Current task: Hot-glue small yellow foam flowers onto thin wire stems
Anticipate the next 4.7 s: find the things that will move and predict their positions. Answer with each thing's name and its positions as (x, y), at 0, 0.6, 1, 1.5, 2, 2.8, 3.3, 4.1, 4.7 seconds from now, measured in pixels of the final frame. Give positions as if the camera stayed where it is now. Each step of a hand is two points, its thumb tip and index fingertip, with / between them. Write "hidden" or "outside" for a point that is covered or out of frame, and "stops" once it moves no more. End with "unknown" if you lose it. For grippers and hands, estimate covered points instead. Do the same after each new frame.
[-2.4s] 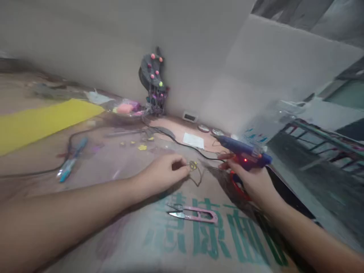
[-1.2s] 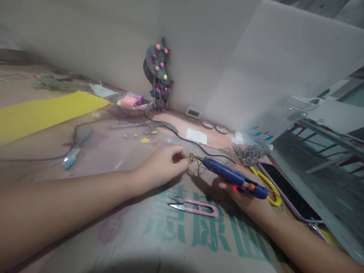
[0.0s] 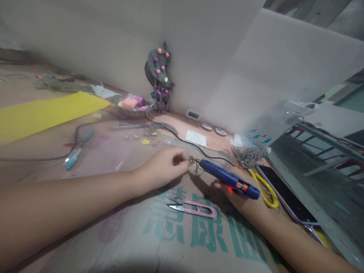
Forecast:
blue hot glue gun: (229, 179) (229, 179) (228, 179) (235, 180) (241, 169) (222, 131) (217, 135) stops
yellow foam flower on thin stem: (192, 160) (192, 160) (191, 160) (192, 159) (193, 161) (195, 160) (195, 161) (198, 162) (200, 166)
left hand: (186, 163)/(184, 168) (188, 164)/(184, 169) (187, 162)/(184, 167) (185, 162)/(184, 166) (188, 164)/(187, 168) (189, 165)/(188, 169) (190, 165)/(188, 169) (192, 165)/(189, 171) (192, 169)/(190, 175)
right hand: (216, 180)/(220, 184) (215, 181)/(222, 185) (215, 181)/(220, 183) (218, 182)/(220, 181) (228, 173)/(225, 169) (217, 136)/(219, 132) (231, 137)/(238, 129) (205, 164)/(197, 162) (204, 165)/(200, 168)

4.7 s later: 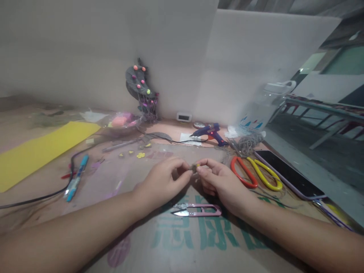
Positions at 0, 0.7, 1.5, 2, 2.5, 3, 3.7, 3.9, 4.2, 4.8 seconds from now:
left hand: (189, 172)/(188, 178) (191, 169)/(189, 173) (192, 167)/(190, 172) (189, 166)/(188, 173) (192, 169)/(192, 173) (188, 165)/(192, 158) (188, 163)/(187, 169) (179, 153)/(178, 164) (183, 156)/(180, 169) (192, 170)/(188, 176)
right hand: (197, 166)/(196, 169) (192, 172)/(195, 173) (192, 171)/(193, 176) (193, 172)/(193, 177) (194, 170)/(195, 174) (195, 169)/(195, 173) (193, 172)/(194, 176) (195, 170)/(196, 174) (196, 168)/(197, 173) (197, 167)/(196, 171)

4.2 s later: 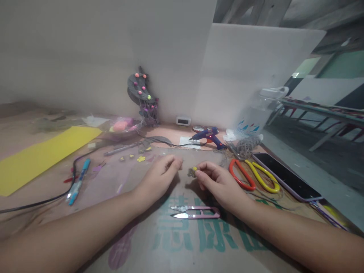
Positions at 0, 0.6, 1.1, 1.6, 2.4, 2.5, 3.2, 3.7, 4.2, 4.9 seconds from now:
yellow foam flower on thin stem: (193, 171) (194, 171) (193, 170) (193, 172) (193, 172) (192, 172) (193, 171) (193, 172) (194, 171) (187, 162)
pink thread snips: (196, 212) (196, 212) (196, 212) (196, 212) (196, 212) (196, 212) (196, 212) (196, 212) (196, 212) (194, 204)
left hand: (182, 160)/(180, 172) (190, 173)/(187, 178) (189, 173)/(187, 178) (190, 172)/(188, 178) (191, 170)/(188, 178) (192, 172)/(188, 178) (190, 174)/(188, 179) (191, 172)/(189, 178) (192, 174)/(190, 177) (185, 165)/(184, 168)
right hand: (194, 171)/(196, 176) (195, 170)/(195, 174) (193, 173)/(193, 174) (192, 175)/(192, 177) (192, 175)/(193, 177) (192, 175)/(193, 177) (193, 174)/(194, 176) (192, 174)/(193, 178) (193, 173)/(195, 177) (188, 211)/(185, 203)

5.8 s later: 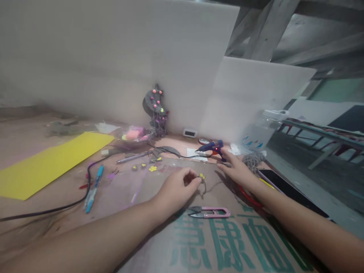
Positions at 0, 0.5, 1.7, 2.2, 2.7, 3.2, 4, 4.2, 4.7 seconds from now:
blue hot glue gun: (213, 147) (213, 148) (235, 185) stops
right hand: (217, 163)/(218, 149) (215, 154)/(215, 151) (223, 190)/(225, 190) (221, 189)/(228, 192) stops

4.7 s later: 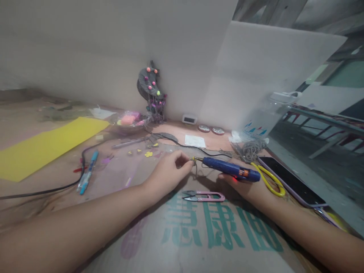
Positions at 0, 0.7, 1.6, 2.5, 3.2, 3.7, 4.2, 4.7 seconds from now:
blue hot glue gun: (231, 169) (230, 171) (235, 157) (212, 133) stops
yellow foam flower on thin stem: (193, 160) (193, 160) (194, 159) (196, 161) (195, 160) (196, 161) (189, 152) (192, 153)
left hand: (191, 162)/(190, 166) (192, 162)/(191, 166) (192, 160)/(190, 165) (193, 163)/(192, 167) (193, 163)/(190, 166) (194, 162)/(191, 165) (189, 153)/(186, 158) (190, 155)/(188, 159)
right hand: (219, 173)/(225, 175) (219, 175)/(225, 179) (227, 162)/(224, 163) (210, 139)/(214, 138) (205, 179)/(202, 171) (202, 179)/(200, 176) (216, 164)/(213, 168) (218, 159)/(211, 162)

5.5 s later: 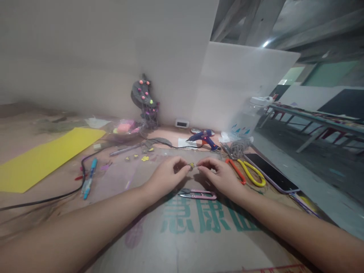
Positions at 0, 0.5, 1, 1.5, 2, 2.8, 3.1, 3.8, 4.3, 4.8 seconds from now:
yellow foam flower on thin stem: (192, 165) (196, 171) (197, 172) (196, 173) (196, 173) (194, 169) (194, 170) (194, 170) stops
left hand: (190, 166)/(188, 170) (192, 173)/(194, 177) (195, 175)/(197, 176) (194, 173)/(194, 176) (194, 175)/(193, 178) (190, 170)/(192, 173) stops

